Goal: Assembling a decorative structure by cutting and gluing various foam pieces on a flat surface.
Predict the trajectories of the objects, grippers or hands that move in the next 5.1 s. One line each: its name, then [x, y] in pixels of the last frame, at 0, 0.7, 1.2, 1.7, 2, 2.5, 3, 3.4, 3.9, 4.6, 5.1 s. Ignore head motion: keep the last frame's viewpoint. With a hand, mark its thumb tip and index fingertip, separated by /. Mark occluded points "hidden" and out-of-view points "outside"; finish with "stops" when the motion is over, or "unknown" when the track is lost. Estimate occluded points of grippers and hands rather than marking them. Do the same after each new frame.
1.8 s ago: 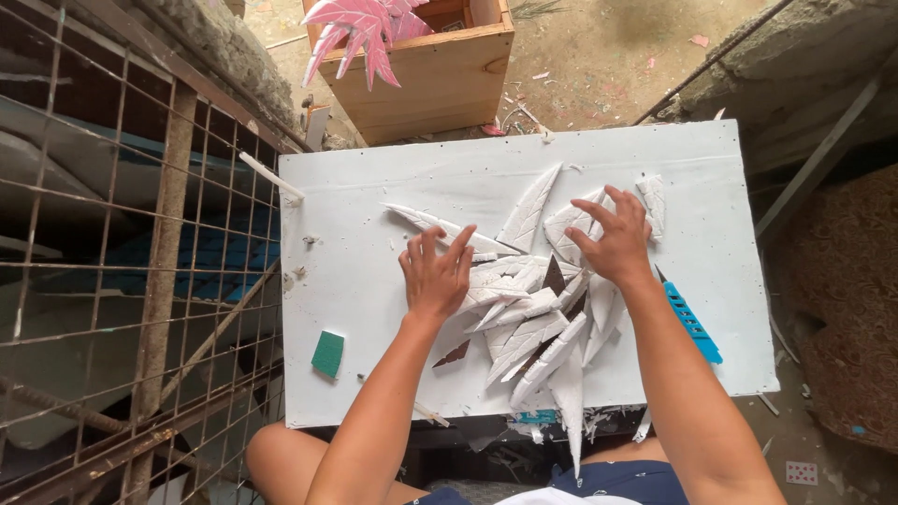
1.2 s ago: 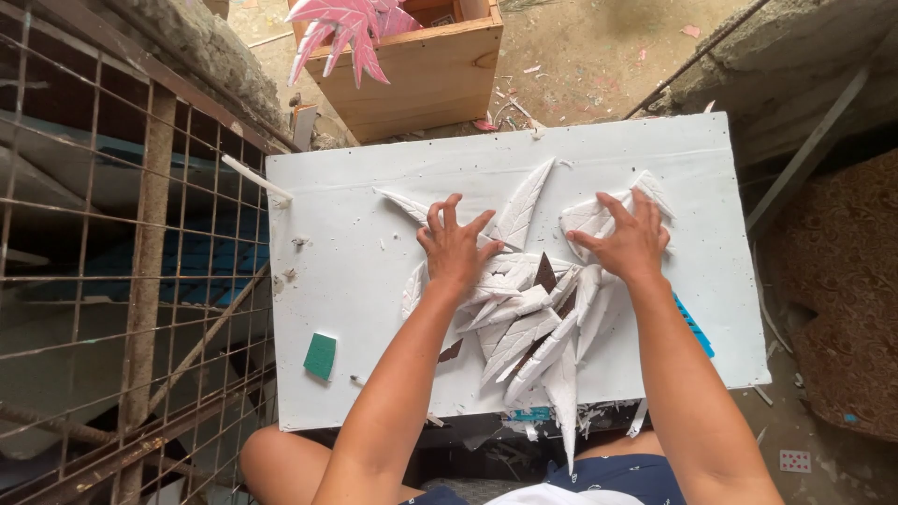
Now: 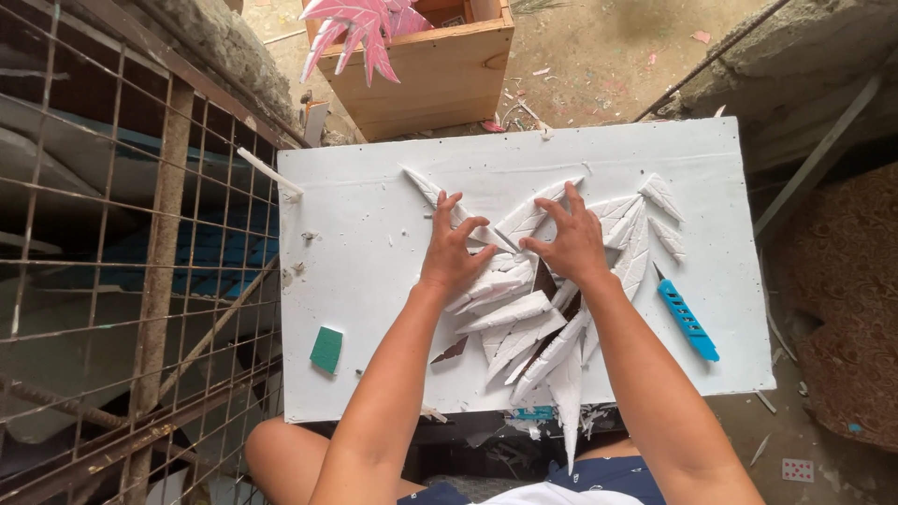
large curved white foam feather: [633, 257] [633, 257] [633, 257] [633, 257] [633, 257] [624, 274] [643, 266] [732, 249] [639, 277] [680, 294] [681, 295]
narrow white foam feather: hidden hidden [522, 269] [539, 265] [532, 267] [481, 290] [482, 299] [487, 306] [470, 279] [405, 256] [392, 262]
left hand: [495, 246]/[486, 226] [513, 332]/[503, 275] [486, 340]/[480, 290] [528, 296]/[515, 265] [517, 286]/[512, 271] [469, 306]/[461, 293] [464, 323]/[461, 310] [465, 321]/[465, 312] [464, 302]/[462, 280] [420, 266]/[391, 234] [500, 323]/[485, 288]
right hand: [518, 238]/[537, 202] [548, 327]/[595, 275] [559, 348]/[612, 309] [525, 356]/[558, 312] [563, 344]/[594, 309] [620, 293]/[648, 276] [640, 291]/[671, 263] [688, 273]/[718, 258] [616, 288]/[639, 275] [684, 307]/[689, 306] [688, 309]/[694, 306]

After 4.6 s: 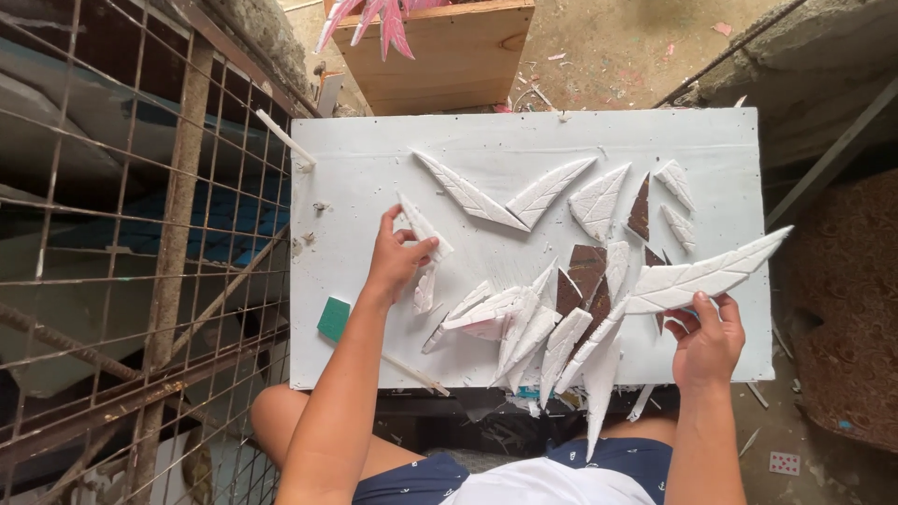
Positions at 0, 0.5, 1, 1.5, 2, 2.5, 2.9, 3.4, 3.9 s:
large curved white foam feather: [702, 276] [703, 277] [617, 344] [623, 334] [509, 344] [478, 348] [482, 353] [486, 359] [511, 250]
narrow white foam feather: [422, 229] [410, 234] [410, 234] [410, 234] [410, 234] [380, 234] stops
broad white foam feather: hidden hidden [555, 328] [497, 274] [467, 247] [468, 248] [470, 243] [461, 241] [459, 239]
left hand: [436, 240]/[407, 208] [514, 301]/[500, 265] [593, 372]/[572, 347] [496, 288]/[483, 279] [455, 253]/[444, 250] [414, 266]/[408, 247] [476, 272]/[452, 239] [456, 271]/[442, 238] [452, 274]/[441, 239]
right hand: [699, 294]/[703, 293] [702, 296]/[708, 293] [626, 322]/[624, 310] [616, 296]/[610, 281] [503, 309]/[504, 269] [471, 314]/[464, 261] [475, 319]/[477, 297] [476, 322]/[474, 304] [517, 221]/[516, 193]

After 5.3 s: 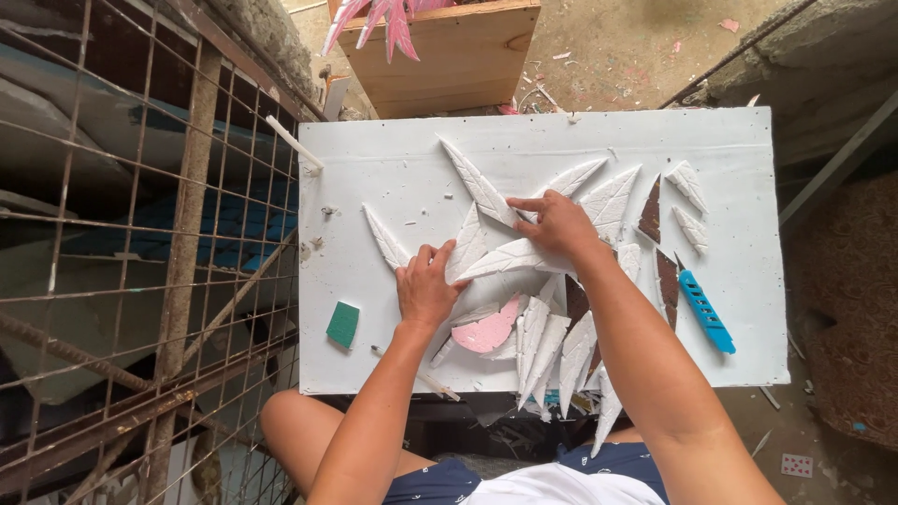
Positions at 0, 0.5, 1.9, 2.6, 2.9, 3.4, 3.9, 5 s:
long white foam feather: [480, 187] [479, 184] [480, 187] [479, 167] [479, 179] [474, 195] stops
large curved white foam feather: [516, 255] [516, 254] [513, 251] [511, 249] [515, 259] [527, 253] [691, 259] [652, 233]
narrow white foam feather: [386, 240] [386, 240] [386, 240] [386, 240] [386, 240] [386, 240] [376, 224] [387, 241]
broad white foam feather: [469, 243] [481, 236] [465, 242] [476, 242] [488, 245] [478, 249] [478, 255] [484, 249]
left hand: [464, 281]/[451, 244] [461, 272]/[464, 237] [453, 279]/[445, 252] [464, 280]/[458, 251] [481, 270]/[476, 240] [473, 272]/[457, 233] [410, 239]/[395, 216] [480, 270]/[471, 234]
right hand: [518, 222]/[512, 201] [518, 222]/[512, 200] [518, 220]/[513, 199] [513, 220]/[517, 206] [513, 230]/[517, 209] [527, 220]/[537, 196] [704, 224]/[686, 242] [674, 237]/[706, 204]

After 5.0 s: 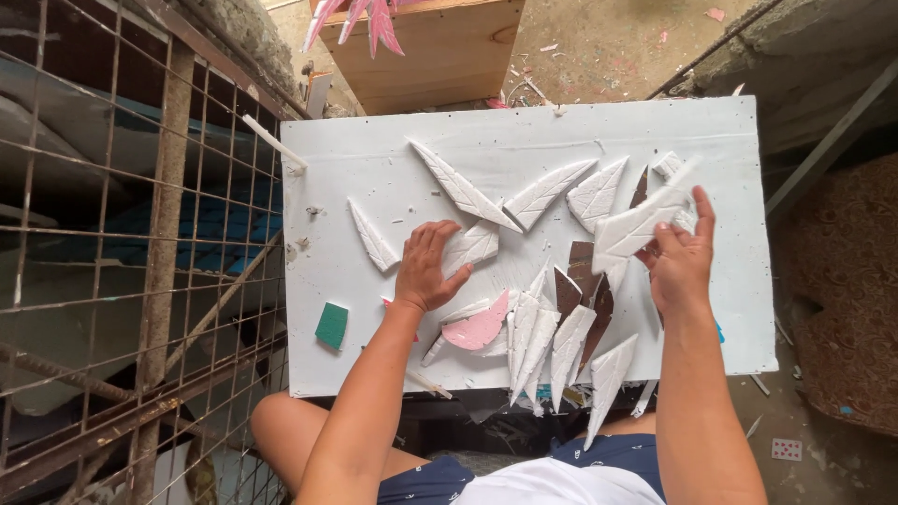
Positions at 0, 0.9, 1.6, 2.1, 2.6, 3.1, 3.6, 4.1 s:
large curved white foam feather: [640, 227] [567, 262] [551, 251] [553, 253] [670, 223] [738, 227] stops
wide triangular white foam piece: [596, 195] [596, 195] [596, 195] [596, 195] [596, 195] [582, 182] [599, 211] [648, 159]
right hand: [662, 231]/[693, 196] [571, 281]/[591, 260] [558, 265]/[569, 239] [563, 270]/[560, 236] [653, 242]/[689, 206] [554, 209]/[558, 179] [590, 222]/[598, 195] [463, 394]/[445, 340]

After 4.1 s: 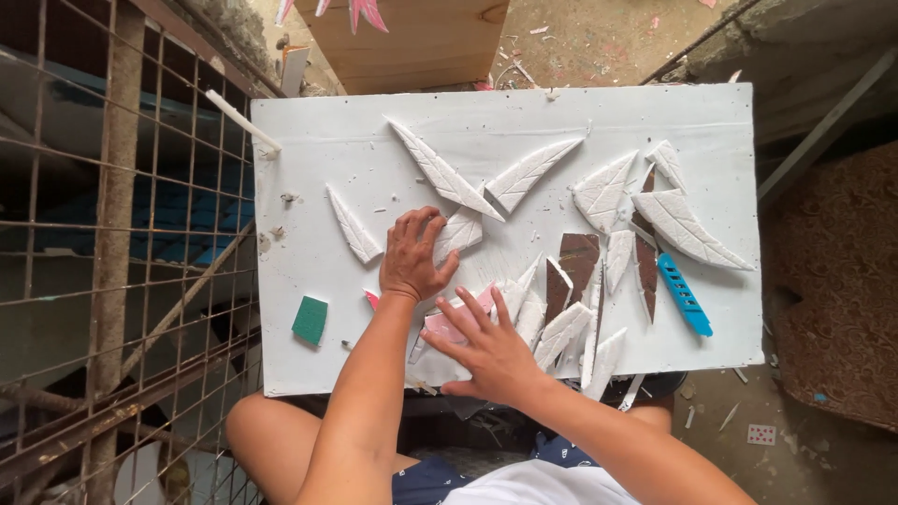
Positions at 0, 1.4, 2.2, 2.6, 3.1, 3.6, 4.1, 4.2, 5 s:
pointed white foam feather: [603, 365] [583, 389] [637, 268] [544, 233] [534, 242] stops
pink half-moon foam piece: [457, 320] [572, 276] stops
small red-backed foam feather: [372, 300] [372, 300] [372, 300] [372, 300] [372, 300] [372, 300] [422, 323] [440, 317] hidden
hot glue stick: [416, 386] [416, 386] [416, 386] [416, 386] [416, 386] [427, 373] [438, 361] [440, 358] [448, 337]
right hand: [445, 387]/[425, 332] [580, 375]/[567, 341] [636, 254]/[649, 251] [578, 214]/[578, 229] [574, 251]/[588, 237] [438, 352]/[429, 341] [431, 341]/[421, 341] [466, 332]/[445, 332] [434, 237]/[410, 224]

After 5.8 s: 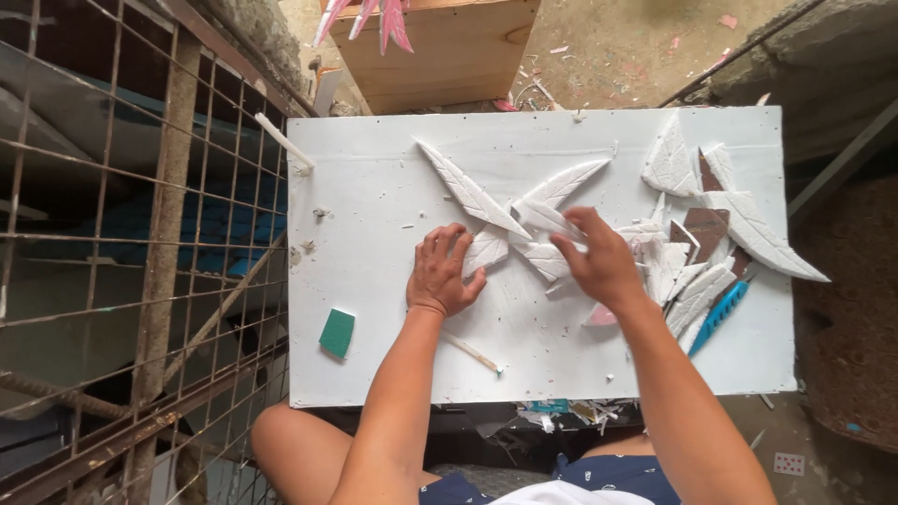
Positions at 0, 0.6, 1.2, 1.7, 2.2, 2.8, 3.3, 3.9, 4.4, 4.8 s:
narrow white foam feather: [550, 220] [565, 273] [538, 249] [538, 247] [545, 253] stops
blunt-ended white foam feather: [697, 297] [697, 297] [697, 297] [697, 297] [697, 297] [714, 314] [574, 242] [508, 302] [512, 292] [505, 290]
left hand: [481, 274]/[470, 243] [479, 271]/[470, 244] [479, 270]/[470, 243] [479, 270]/[470, 244] [478, 271]/[469, 244] [477, 271]/[468, 243] [478, 270]/[469, 243] [477, 268]/[469, 242] [474, 267]/[470, 239] [467, 260]/[462, 229]
right hand: [548, 242]/[559, 220] [562, 283]/[582, 276] [535, 261]/[555, 254] [541, 265]/[553, 247] [610, 270]/[617, 244] [706, 292]/[749, 262] [574, 241]/[571, 218] [512, 291]/[529, 257] [511, 284]/[527, 258] [503, 279]/[520, 256]

